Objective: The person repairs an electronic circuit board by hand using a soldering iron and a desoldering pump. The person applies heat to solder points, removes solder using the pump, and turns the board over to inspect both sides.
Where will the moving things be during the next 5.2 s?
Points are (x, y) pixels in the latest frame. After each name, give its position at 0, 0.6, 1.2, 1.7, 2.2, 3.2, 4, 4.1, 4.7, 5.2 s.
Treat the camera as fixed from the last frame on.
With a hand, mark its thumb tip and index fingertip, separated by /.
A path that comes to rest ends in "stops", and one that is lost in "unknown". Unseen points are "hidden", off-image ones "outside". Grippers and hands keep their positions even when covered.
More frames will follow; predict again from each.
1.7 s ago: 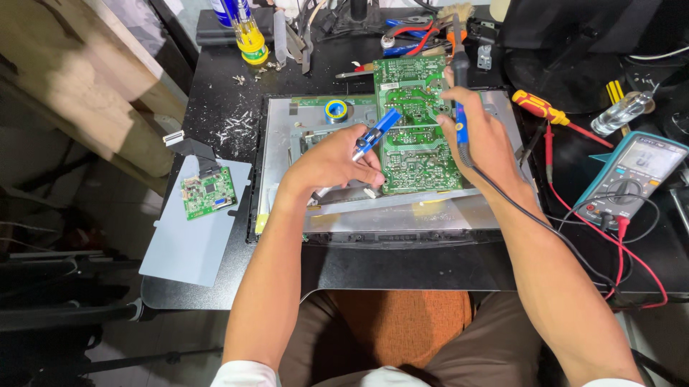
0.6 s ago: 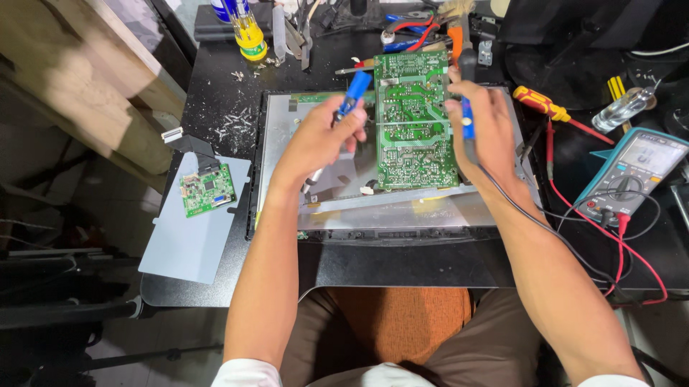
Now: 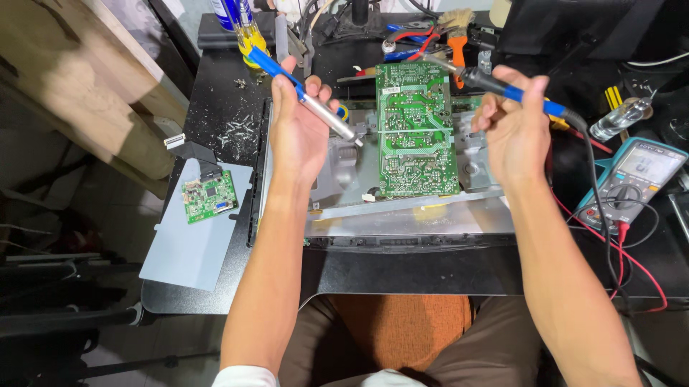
blue-handled soldering iron: (495, 86) (478, 113) (474, 117) (475, 119) (474, 118) (475, 118) (489, 110) (497, 107) (497, 103) (513, 111)
blue and silver desoldering pump: (305, 97) (317, 99) (324, 102) (326, 104) (329, 103) (337, 104) (357, 103) (353, 103) (281, 95) (206, 107)
left hand: (277, 79)/(292, 56) (298, 82)/(308, 68) (311, 85)/(319, 77) (314, 86)/(317, 82) (322, 87)/(324, 83) (333, 90)/(335, 83) (362, 96)/(361, 85) (351, 92)/(352, 80) (216, 87)/(282, 95) (182, 101)/(211, 105)
right hand: (543, 83)/(499, 75) (492, 95)/(477, 104) (479, 109)/(475, 109) (477, 110)/(475, 111) (477, 109)/(475, 110) (477, 108)/(474, 109) (499, 98)/(490, 101) (507, 95)/(500, 98) (506, 96)/(498, 95) (520, 109)/(514, 112)

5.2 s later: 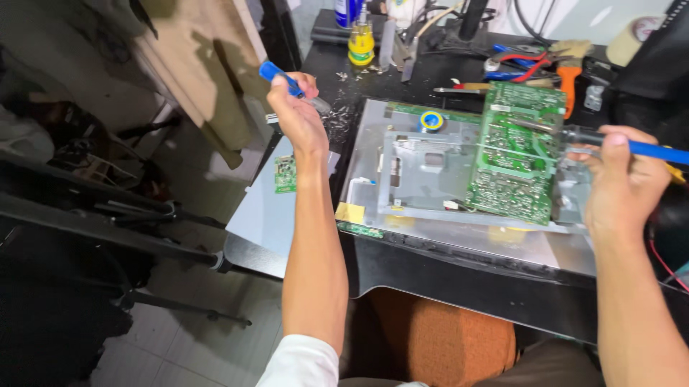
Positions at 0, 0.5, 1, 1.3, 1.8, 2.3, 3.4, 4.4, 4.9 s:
blue-handled soldering iron: (603, 140) (582, 129) (572, 142) (570, 144) (574, 145) (573, 145) (573, 147) (609, 138) (608, 133)
blue and silver desoldering pump: (295, 89) (289, 84) (408, 98) (422, 103) (423, 106) (430, 110) (440, 113) (333, 88) (289, 79)
left hand: (276, 80)/(299, 88) (275, 75)/(291, 77) (403, 84)/(390, 66) (421, 90)/(410, 72) (424, 94)/(414, 77) (433, 99)/(424, 82) (451, 105)/(439, 87) (294, 73)/(335, 83) (287, 72)/(304, 81)
right hand: (613, 138)/(603, 141) (591, 120)/(581, 126) (588, 131)/(582, 133) (583, 136)/(581, 136) (578, 132)/(575, 140) (580, 133)/(577, 140) (579, 134)/(575, 143) (622, 131)/(621, 130) (621, 130)/(622, 127)

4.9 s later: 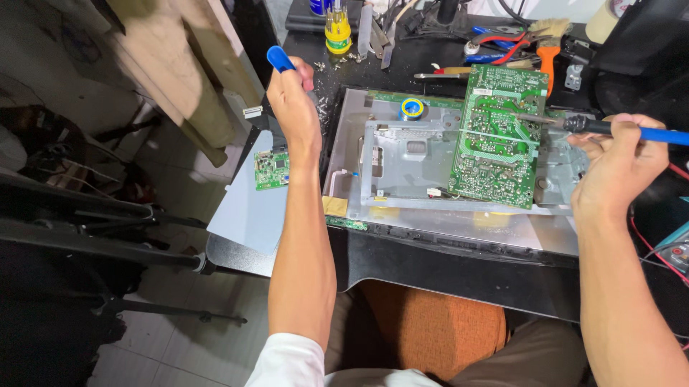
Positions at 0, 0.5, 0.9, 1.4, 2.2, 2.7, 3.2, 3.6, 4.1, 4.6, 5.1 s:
blue-handled soldering iron: (608, 128) (604, 136) (581, 140) (577, 142) (575, 143) (576, 143) (575, 143) (573, 143) (574, 143) (599, 139) (601, 138)
blue and silver desoldering pump: (289, 73) (323, 77) (406, 99) (412, 105) (417, 106) (419, 106) (425, 109) (431, 111) (448, 113) (441, 103) (341, 82)
left hand: (287, 66)/(304, 75) (322, 64)/(325, 61) (400, 82)/(406, 77) (403, 86)/(408, 85) (411, 91)/(417, 91) (414, 92)/(419, 94) (424, 94)/(428, 99) (432, 99)/(436, 102) (459, 109)/(460, 106) (445, 98)/(453, 95) (300, 70)/(344, 80)
right hand: (621, 125)/(622, 122) (616, 129)/(616, 126) (590, 130)/(588, 132) (586, 132)/(581, 135) (585, 131)/(579, 135) (583, 132)/(575, 137) (583, 130)/(572, 138) (580, 129)/(570, 138) (581, 130)/(572, 138) (613, 129)/(609, 130) (614, 126)/(616, 130)

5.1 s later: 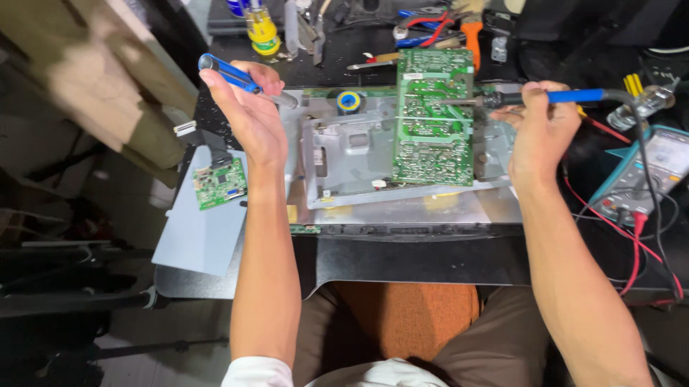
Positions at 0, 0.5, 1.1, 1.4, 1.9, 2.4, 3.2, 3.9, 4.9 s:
blue-handled soldering iron: (522, 99) (520, 94) (494, 106) (498, 106) (493, 110) (491, 111) (491, 111) (489, 111) (498, 109)
blue and silver desoldering pump: (251, 85) (188, 82) (275, 79) (324, 86) (336, 92) (341, 94) (339, 112) (365, 146) (365, 145)
left hand: (200, 80)/(255, 82) (191, 80)/(206, 78) (268, 68)/(270, 59) (318, 78)/(319, 66) (334, 83)/(335, 72) (339, 84)/(339, 73) (331, 83)/(333, 93) (392, 148)/(382, 127) (393, 145)/(382, 129)
right hand: (531, 86)/(534, 90) (526, 86)/(527, 85) (503, 95)/(500, 97) (502, 97)/(501, 97) (495, 99)/(493, 103) (494, 97)/(488, 103) (493, 97)/(489, 104) (492, 100)/(489, 104) (507, 94)/(500, 97)

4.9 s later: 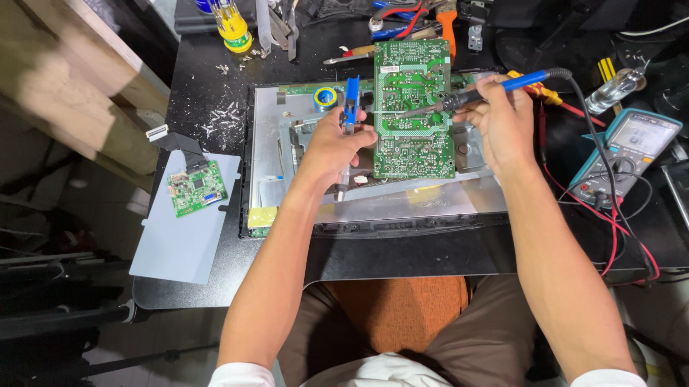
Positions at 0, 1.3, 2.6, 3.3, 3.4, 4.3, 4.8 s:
blue-handled soldering iron: (478, 95) (474, 98) (475, 94) (486, 70) (483, 73) (535, 58) (493, 87)
left hand: (375, 136)/(363, 120) (376, 137)/(362, 121) (374, 135)/(361, 118) (363, 119)/(362, 120) (364, 119)/(365, 124) (347, 113)/(321, 105) (356, 123)/(359, 103)
right hand: (486, 79)/(480, 82) (480, 87)/(477, 88) (472, 86)/(477, 89) (466, 82)/(472, 66) (454, 92)/(465, 71) (503, 76)/(514, 57) (470, 119)/(477, 90)

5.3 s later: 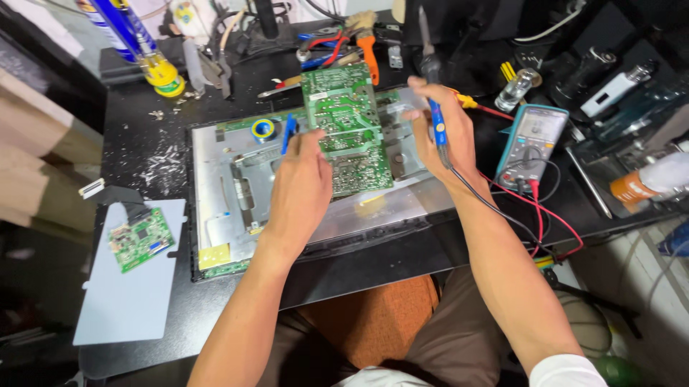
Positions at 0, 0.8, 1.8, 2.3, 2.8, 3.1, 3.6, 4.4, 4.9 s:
blue-handled soldering iron: (433, 88) (421, 91) (465, 73) (425, 85) (408, 106) (453, 89) (615, 68) (664, 86) (541, 70)
large green circuit board: (346, 129) (359, 115) (380, 94) (357, 121) (358, 128) (365, 121) stops
left hand: (322, 156)/(321, 133) (328, 139)/(327, 123) (242, 121)/(248, 108) (316, 144)/(310, 123) (265, 123)/(262, 112) (247, 124)/(245, 112) (338, 121)/(342, 111) (424, 175)/(433, 153) (442, 128)/(447, 122)
right hand: (417, 109)/(418, 89) (396, 121)/(410, 93) (434, 109)/(466, 79) (403, 123)/(420, 91) (400, 132)/(396, 108) (429, 114)/(434, 96) (547, 97)/(592, 74) (665, 90)/(656, 69) (507, 91)/(528, 63)

